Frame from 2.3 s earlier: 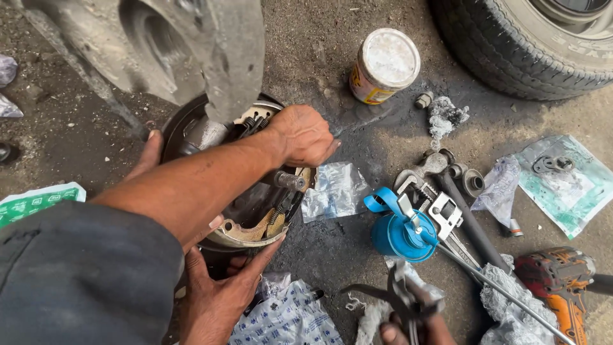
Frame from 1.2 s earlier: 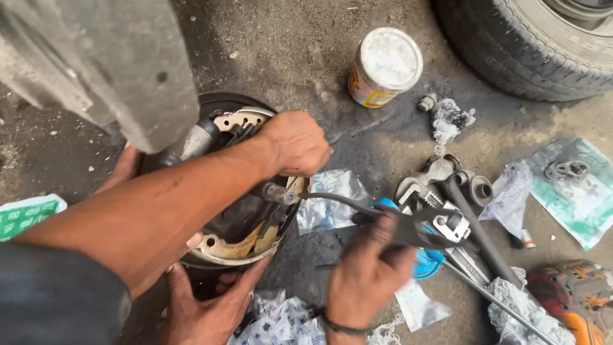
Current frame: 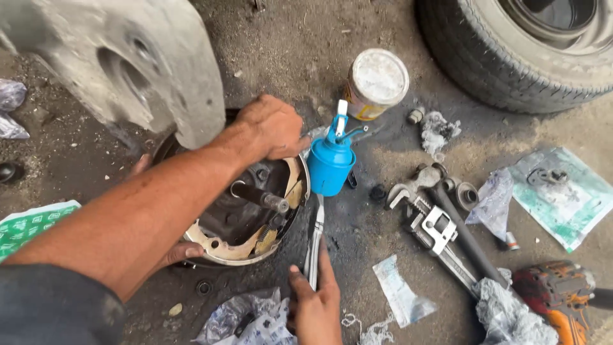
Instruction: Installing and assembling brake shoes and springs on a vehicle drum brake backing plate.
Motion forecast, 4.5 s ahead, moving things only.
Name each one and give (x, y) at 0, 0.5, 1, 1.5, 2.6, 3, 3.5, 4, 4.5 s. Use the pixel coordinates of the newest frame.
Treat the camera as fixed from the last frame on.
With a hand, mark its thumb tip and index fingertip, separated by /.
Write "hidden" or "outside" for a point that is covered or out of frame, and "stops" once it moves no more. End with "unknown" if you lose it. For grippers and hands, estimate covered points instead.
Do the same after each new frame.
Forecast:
steel combination pliers: (315, 244) (328, 274) (328, 274) (328, 274) (301, 245) (323, 258) (304, 250) (324, 252) (318, 259)
blue oil can: (330, 165) (328, 162) (485, 144) (513, 157) stops
left hand: (308, 140)/(282, 132) (310, 141)/(282, 131) (314, 129)/(285, 127) (324, 138)/(297, 127) (311, 146)/(280, 138) (311, 146)/(285, 134) (308, 147)/(285, 133) (306, 151)/(285, 136) (306, 145)/(283, 133)
right hand: (294, 272)/(319, 242) (374, 115)/(356, 150) (509, 154)/(506, 169) (568, 179)/(531, 185) (290, 260)/(298, 252) (285, 273)/(297, 257) (285, 276)/(296, 260) (291, 277)/(304, 266) (277, 278)/(289, 274)

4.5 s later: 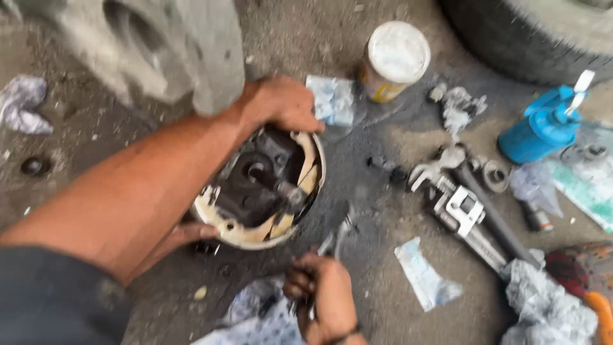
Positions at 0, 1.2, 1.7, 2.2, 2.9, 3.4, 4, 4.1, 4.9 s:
drum brake backing plate assembly: (254, 174) (261, 172) (267, 178) (216, 204) (233, 181) (242, 180) (252, 182) (248, 179) (248, 179)
steel combination pliers: (335, 244) hidden hidden (341, 252) (312, 280) (340, 257) (320, 240) (320, 238) (411, 258)
left hand: (317, 131)/(294, 122) (322, 132)/(300, 123) (303, 111)/(296, 96) (168, 272)/(165, 217) (185, 214)/(167, 151) (292, 112)/(276, 81) (308, 128)/(271, 131) (309, 125)/(272, 129) (309, 126)/(276, 118)

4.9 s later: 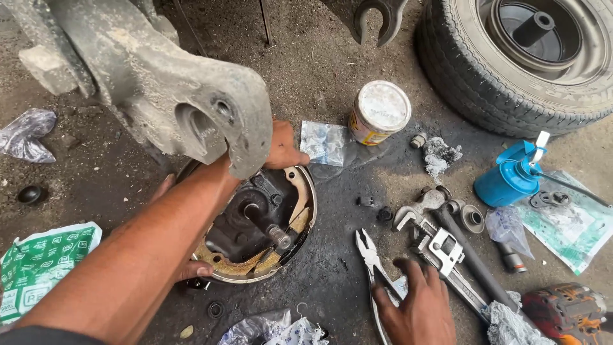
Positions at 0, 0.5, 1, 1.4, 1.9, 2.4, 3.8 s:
drum brake backing plate assembly: (247, 211) (250, 213) (249, 220) (235, 226) (246, 253) (238, 257) (201, 261)
left hand: (304, 162)/(273, 154) (318, 174)/(292, 171) (312, 167)/(275, 146) (300, 180)/(282, 162) (274, 263)/(267, 225) (261, 280)/(265, 223) (244, 247)/(245, 192)
right hand: (378, 290)/(401, 263) (310, 211)/(318, 196) (312, 213)/(312, 188) (308, 209)/(305, 195) (310, 185)/(300, 174) (279, 208)/(278, 200) (272, 193)/(261, 195)

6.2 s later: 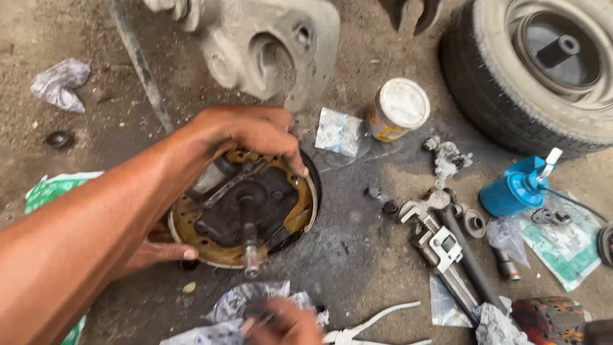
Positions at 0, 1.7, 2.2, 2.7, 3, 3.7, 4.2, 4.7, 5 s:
drum brake backing plate assembly: (244, 201) (247, 197) (245, 198) (252, 198) (262, 188) (258, 174) (251, 180) stops
long screwdriver: hidden hidden hidden outside (409, 333) (390, 215) (403, 217) (398, 223) (390, 217)
left hand: (297, 172)/(281, 168) (295, 175)/(287, 172) (297, 171)/(290, 170) (298, 170)/(289, 165) (302, 179)/(292, 168) (298, 176)/(304, 153) (200, 216)/(198, 163) (212, 225)/(187, 138) (209, 226)/(191, 141)

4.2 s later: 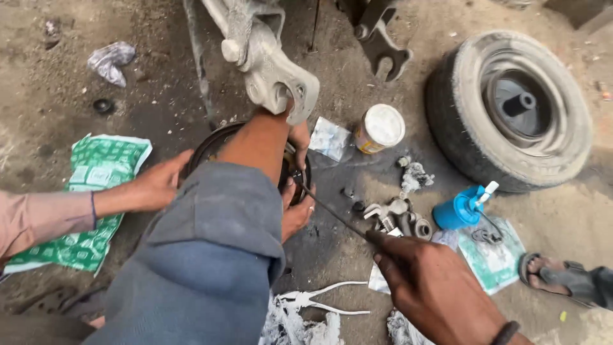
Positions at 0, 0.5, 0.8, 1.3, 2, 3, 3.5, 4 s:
long screwdriver: (359, 233) (354, 237) (348, 231) (349, 226) (338, 219) (348, 220) (342, 239) hidden
left hand: (198, 197)/(204, 152) (208, 209)/(200, 133) (205, 209)/(204, 136) (208, 212)/(209, 137) (212, 209)/(210, 139) (210, 218)/(205, 144) (207, 215)/(202, 140) (211, 214)/(212, 134)
right hand: (382, 261)/(373, 243) (371, 261)/(371, 247) (364, 256)/(365, 237) (366, 253)/(367, 243) (349, 243)/(346, 225) (375, 238)/(371, 245) (361, 252)/(367, 267) outside/(340, 339)

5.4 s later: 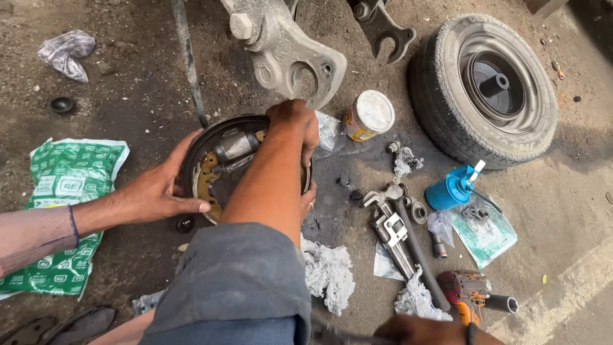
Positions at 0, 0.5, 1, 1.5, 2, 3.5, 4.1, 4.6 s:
drum brake backing plate assembly: (244, 172) (247, 171) (250, 174) (250, 177) (249, 173) (254, 163) (297, 165) (297, 165)
steel combination pliers: (345, 335) (334, 229) (320, 215) (324, 211) (326, 200) hidden hidden hidden
white cotton waste rag: (328, 274) (328, 274) (328, 274) (328, 274) (328, 274) (322, 260) (510, 124) (303, 308)
left hand: (210, 207)/(199, 128) (212, 208)/(202, 129) (215, 210)/(203, 132) (216, 211)/(203, 134) (296, 176)/(296, 141) (322, 150)/(317, 121) (514, 163)/(452, 145) (205, 176)/(211, 129)
right hand: (400, 333)/(382, 333) (356, 272)/(324, 246) (343, 257)/(312, 233) (337, 229)/(329, 225) (341, 225)/(349, 212) (343, 251)/(346, 245) (514, 130)/(495, 142) (319, 285)/(308, 275)

